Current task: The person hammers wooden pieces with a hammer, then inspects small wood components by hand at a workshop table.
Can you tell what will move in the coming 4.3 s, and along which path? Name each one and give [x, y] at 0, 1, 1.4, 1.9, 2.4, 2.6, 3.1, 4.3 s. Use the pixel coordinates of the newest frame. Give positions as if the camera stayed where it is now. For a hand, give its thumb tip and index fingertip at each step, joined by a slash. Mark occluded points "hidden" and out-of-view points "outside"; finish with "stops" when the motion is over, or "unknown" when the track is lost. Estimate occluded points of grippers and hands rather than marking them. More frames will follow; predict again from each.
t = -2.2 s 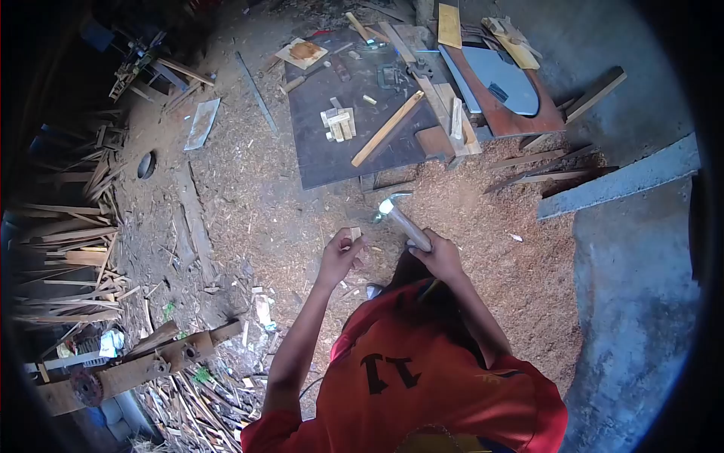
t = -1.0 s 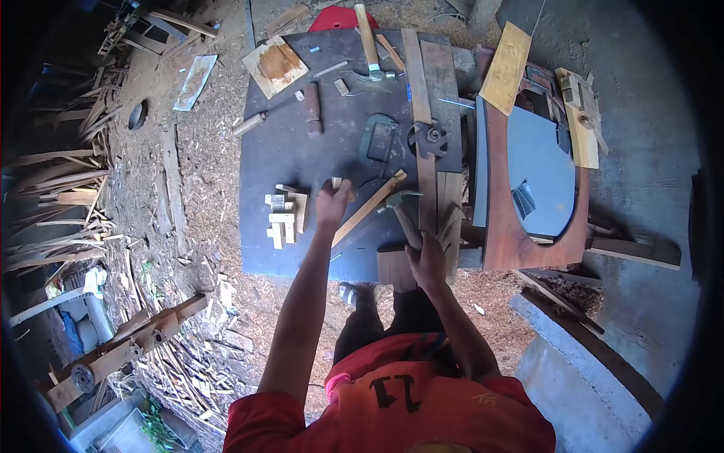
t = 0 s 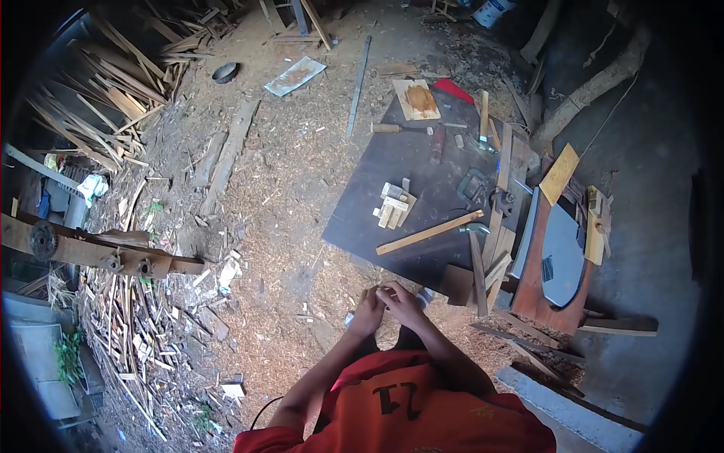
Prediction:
left hand: [384, 299]/[379, 286] [344, 342]/[344, 341] [323, 360]/[323, 347] [381, 319]/[385, 316] [510, 297]/[506, 300] [530, 288]/[526, 292] [560, 265]/[554, 271] [537, 277]/[533, 282]
right hand: [379, 294]/[381, 287] [384, 298]/[378, 307] [208, 396]/[205, 403] [444, 299]/[437, 295] [536, 303]/[532, 299] [553, 281]/[551, 276] [597, 253]/[602, 265] [559, 222]/[566, 224]

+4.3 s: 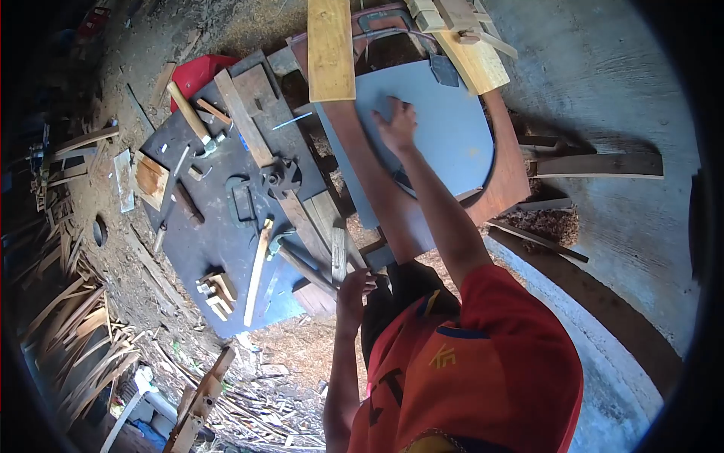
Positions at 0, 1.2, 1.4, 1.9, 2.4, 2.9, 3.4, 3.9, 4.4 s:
dark creased sandpaper piece: [403, 179] [413, 112] [421, 123] [423, 115] stops
thin blue pen: [292, 120] [292, 120] [292, 120] [292, 120] [285, 125] [268, 210] [248, 397] [237, 301] [209, 321]
left hand: [359, 277]/[368, 271] [368, 251]/[377, 249] [366, 247]/[374, 244] [362, 272]/[371, 266] [347, 300]/[354, 291] [310, 333]/[317, 323] [288, 362]/[291, 352] [257, 361]/[264, 352] [215, 328]/[225, 320]
right hand: [372, 114]/[392, 99] [424, 108]/[428, 109] [434, 117]/[434, 119] [336, 146]/[336, 133] [296, 117]/[298, 118] [267, 224]/[266, 214] [249, 408]/[243, 395] [228, 305]/[228, 300] [233, 150]/[242, 136]

